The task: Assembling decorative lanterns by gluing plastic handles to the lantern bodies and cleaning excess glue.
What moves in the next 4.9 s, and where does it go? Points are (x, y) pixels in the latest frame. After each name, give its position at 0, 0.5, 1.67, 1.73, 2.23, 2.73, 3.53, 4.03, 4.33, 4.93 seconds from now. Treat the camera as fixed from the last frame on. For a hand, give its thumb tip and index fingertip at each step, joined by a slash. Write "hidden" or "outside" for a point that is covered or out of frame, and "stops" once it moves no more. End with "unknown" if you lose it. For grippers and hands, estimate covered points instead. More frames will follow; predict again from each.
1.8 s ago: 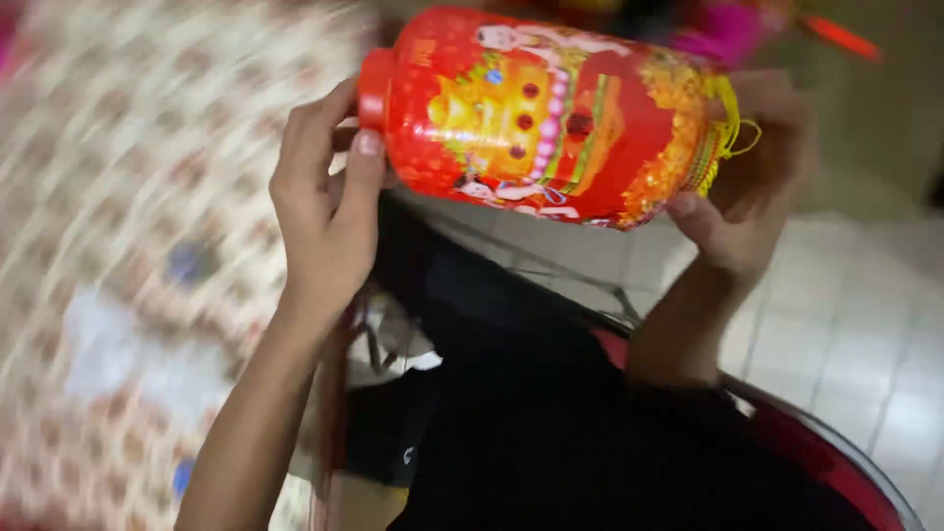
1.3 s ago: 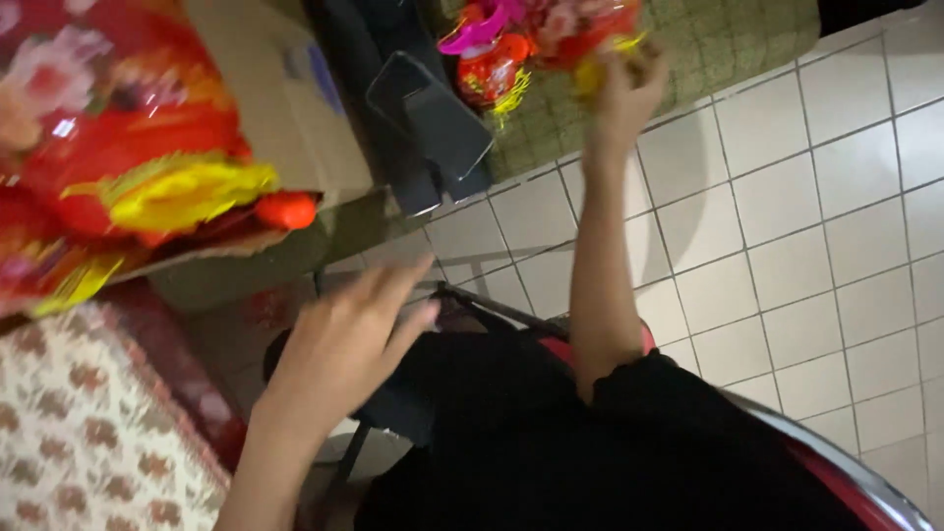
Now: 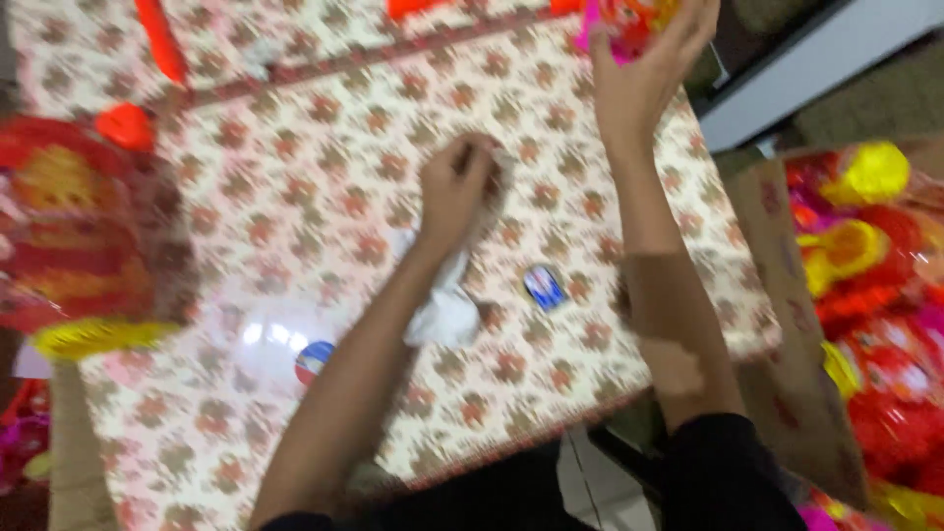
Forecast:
small round red lantern with pink canopy: (631, 21) (619, 67) (782, 55) (801, 48) (794, 62) (677, 126) (546, 153) (527, 189) (502, 213) (502, 213)
orange plastic handle tube: (565, 6) (568, 12) (471, 172) (465, 172) (431, 182) (382, 169) (403, 160) (450, 171) (450, 183) (389, 187)
orange handle cap: hidden hidden (490, 133) (487, 116) (495, 115) (447, 176) (460, 148) (503, 169) (510, 192) (461, 162)
left hand: (484, 149)/(494, 152) (567, 174)/(481, 88) (489, 164)/(502, 140) (484, 157)/(500, 119) (447, 136)/(479, 54) (433, 171)/(424, 142) (446, 180)/(426, 142) (468, 188)/(486, 164) (475, 213)/(487, 179) (401, 159)/(404, 171)
right hand: (607, 23)/outside (612, 97)/(676, 39) (850, 119)/(788, 20) (856, 121)/(821, 34) (821, 177)/(848, 101) (684, 200)/(749, 80) (570, 109)/(554, 103) (539, 146)/(539, 128) (534, 179)/(509, 152) (446, 163)/(438, 154)

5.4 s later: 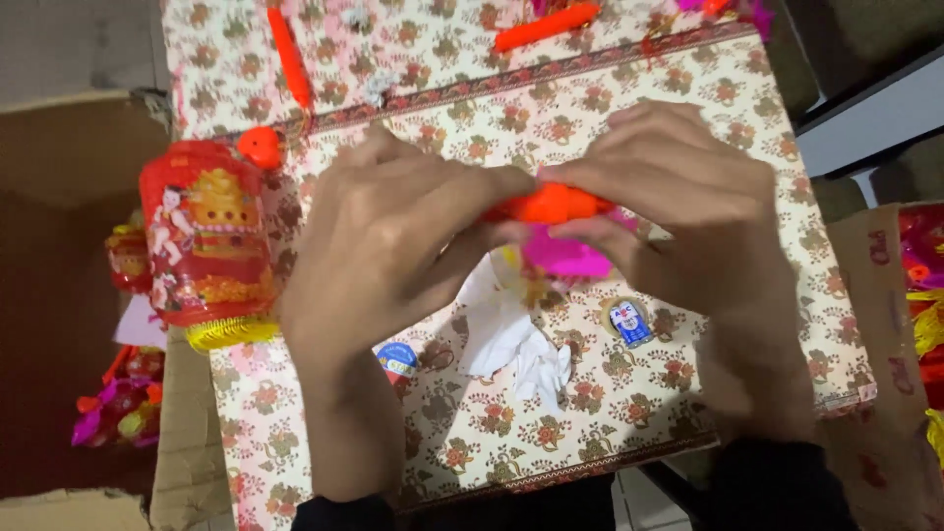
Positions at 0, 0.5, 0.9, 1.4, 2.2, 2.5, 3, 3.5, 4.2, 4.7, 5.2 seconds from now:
orange plastic handle tube: (501, 208) (526, 202) (518, 213) (525, 231) (510, 253) (483, 232) (474, 225) (497, 292) (588, 359) (625, 357) (589, 316)
orange handle cap: (572, 204) (581, 205) (589, 201) (579, 220) (554, 239) (554, 223) (600, 188) (594, 183) (589, 154) stops
blue and white AA battery: (624, 323) (624, 323) (624, 323) (624, 323) (624, 323) (624, 323) (624, 323) (624, 323) (624, 323) (627, 323) (648, 364)
left hand: (535, 216)/(530, 195) (536, 205)/(540, 192) (567, 218)/(532, 175) (516, 230)/(549, 229) (517, 243)/(507, 276) (517, 243)/(530, 233) (508, 227)/(516, 233) (481, 306)/(521, 277) (590, 375)/(608, 375) (626, 372)/(641, 360) (595, 349)/(623, 319)
right hand: (550, 219)/(555, 184) (561, 219)/(573, 187) (575, 224)/(575, 171) (567, 222)/(564, 243) (539, 227)/(568, 239) (530, 248)/(554, 217) (587, 201)/(598, 183) (581, 211)/(592, 170) (607, 201)/(616, 171) (611, 332)/(617, 307) (648, 391)/(727, 395)

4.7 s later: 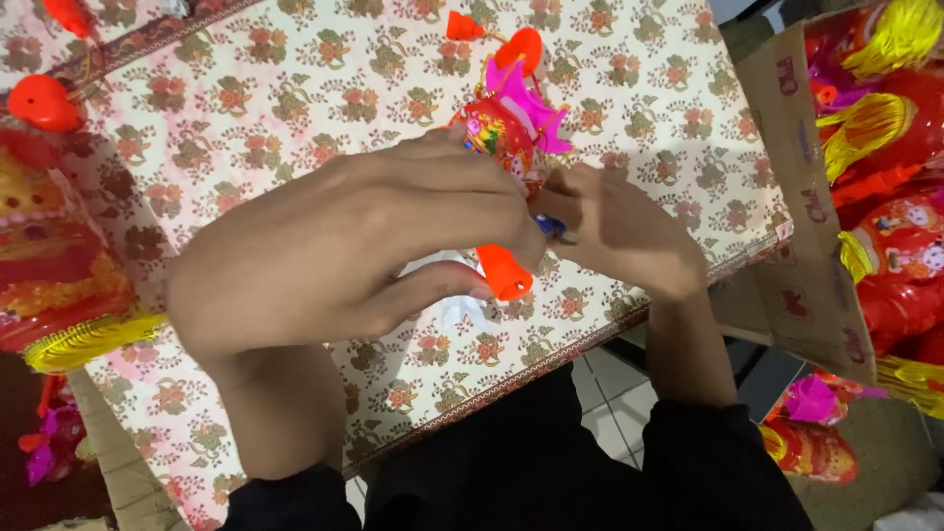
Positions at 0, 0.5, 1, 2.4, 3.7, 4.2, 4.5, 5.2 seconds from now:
small round red lantern with pink canopy: (506, 133) (506, 133) (506, 133) (506, 133) (506, 133) (506, 133) (465, 150) (440, 314)
orange plastic handle tube: (501, 270) (420, 233) (309, 247) (560, 316) (588, 286) (384, 293) (377, 297) (312, 303)
blue and white AA battery: (549, 226) (521, 291) (463, 290) hidden hidden hidden hidden hidden
blue and white AA battery: (545, 226) (545, 226) (545, 226) hidden (597, 266) (401, 274) (400, 276) (338, 267)
left hand: (505, 287)/(521, 268) (424, 275)/(473, 225) (257, 286)/(373, 207) (555, 340)/(570, 318) (600, 311)/(613, 286) (383, 296)/(399, 262) (373, 297)/(386, 265) (320, 327)/(332, 254)
right hand: (530, 240)/(534, 211) (536, 300)/(616, 284) (534, 275)/(616, 296) (571, 245)/(562, 236) (609, 305)/(612, 286) (468, 242)/(419, 149) (451, 212)/(415, 131) (498, 334)/(420, 242)

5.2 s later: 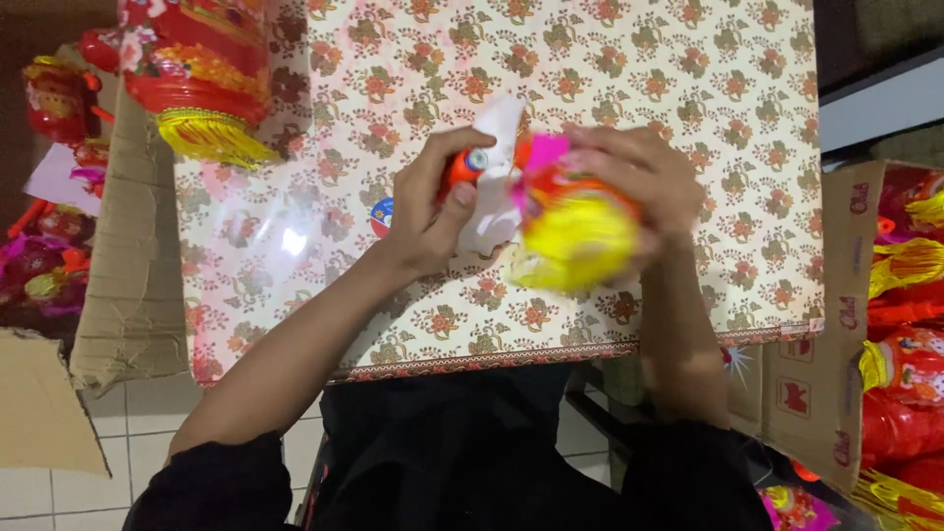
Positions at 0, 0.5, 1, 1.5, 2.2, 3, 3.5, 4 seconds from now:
small round red lantern with pink canopy: (578, 218) (715, 102) (632, 95) (589, 145) (613, 96) stops
orange plastic handle tube: (462, 168) (489, 193) (449, 135) (482, 172) (477, 173) (486, 163) (486, 176) (474, 181)
orange handle cap: hidden hidden (462, 154) (479, 165) (501, 181) (519, 171) (511, 182) (511, 188)
blue and white AA battery: (478, 159) (508, 165) (466, 102) (500, 169) (492, 172) (508, 160) hidden hidden
left hand: (468, 186)/(493, 138) (529, 220)/(531, 193) (494, 180)/(490, 88) (495, 185)/(514, 157) (492, 174)/(508, 148) (507, 181)/(501, 138) (497, 191)/(489, 178) (503, 196)/(504, 177)
right hand: (608, 263)/(567, 163) (776, 144)/(740, 58) (693, 73)/(626, 75) (615, 97)/(602, 113) (530, 189)/(531, 173) (534, 178)/(539, 163) (521, 185)/(516, 178) (525, 192)/(520, 184)

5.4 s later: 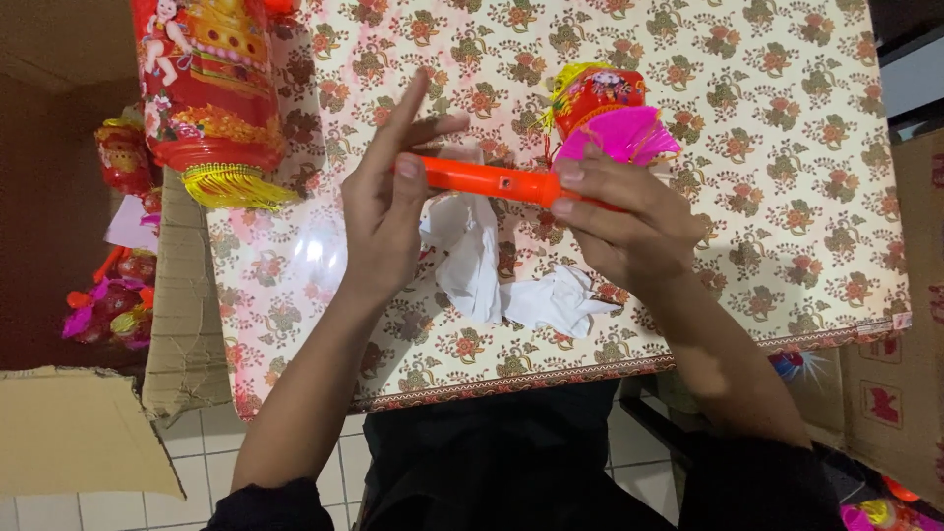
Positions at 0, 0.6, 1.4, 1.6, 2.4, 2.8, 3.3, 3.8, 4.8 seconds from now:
small round red lantern with pink canopy: (605, 109) (605, 109) (605, 109) (605, 109) (605, 109) (605, 109) (605, 109) (605, 109) (572, 156)
orange plastic handle tube: (472, 178) (467, 187) (468, 187) (470, 186) (477, 191) (502, 195) (500, 193) (497, 184) (460, 183)
orange handle cap: (555, 189) (565, 190) (557, 191) (561, 190) (552, 194) (570, 191) (547, 194) (550, 180) (499, 125)
left hand: (419, 158)/(423, 86) (451, 177)/(409, 118) (451, 164)/(439, 121) (462, 180)/(439, 127) (474, 174)/(481, 153) (499, 211)/(477, 205) (492, 196)/(493, 172) (496, 199)/(493, 169) (457, 174)/(488, 150)
right hand: (550, 210)/(563, 201) (566, 202)/(577, 183) (551, 208)/(567, 194) (561, 202)/(571, 184) (553, 206)/(563, 190) (580, 196)/(574, 171) (543, 213)/(547, 198) (543, 199)/(552, 176) (558, 205)/(573, 83)

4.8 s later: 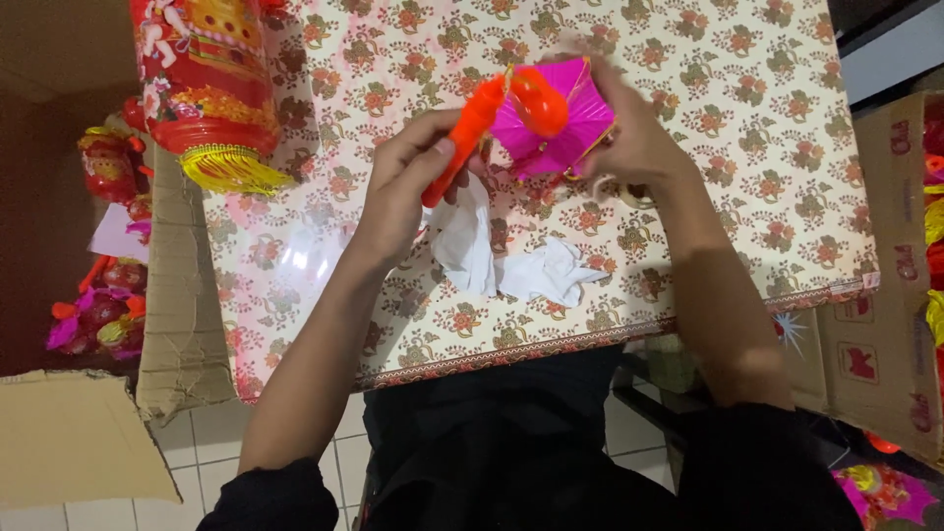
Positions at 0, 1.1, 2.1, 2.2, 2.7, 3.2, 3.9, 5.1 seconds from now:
small round red lantern with pink canopy: (558, 118) (549, 121) (548, 120) (548, 120) (588, 60) (592, 78) (593, 68) (593, 68)
orange plastic handle tube: (454, 152) (421, 130) (425, 134) (425, 135) (417, 107) (377, 113) (477, 153) (484, 161)
orange handle cap: (488, 94) (431, 51) (438, 53) (437, 54) (446, 84) (437, 105) (513, 152) (538, 159)
left hand: (451, 143)/(479, 120) (413, 121)/(445, 91) (421, 130)/(441, 90) (421, 129)/(440, 88) (422, 117)/(415, 78) (403, 111)/(405, 98) (495, 153)/(485, 139) (485, 165)/(475, 155)
right hand: (546, 174)/(555, 60) (583, 157)/(590, 79) (580, 157)/(592, 77) (583, 158)/(595, 78) (550, 113)/(617, 18) (581, 136)/(607, 29) (555, 148)/(556, 105) (521, 180)/(526, 141)

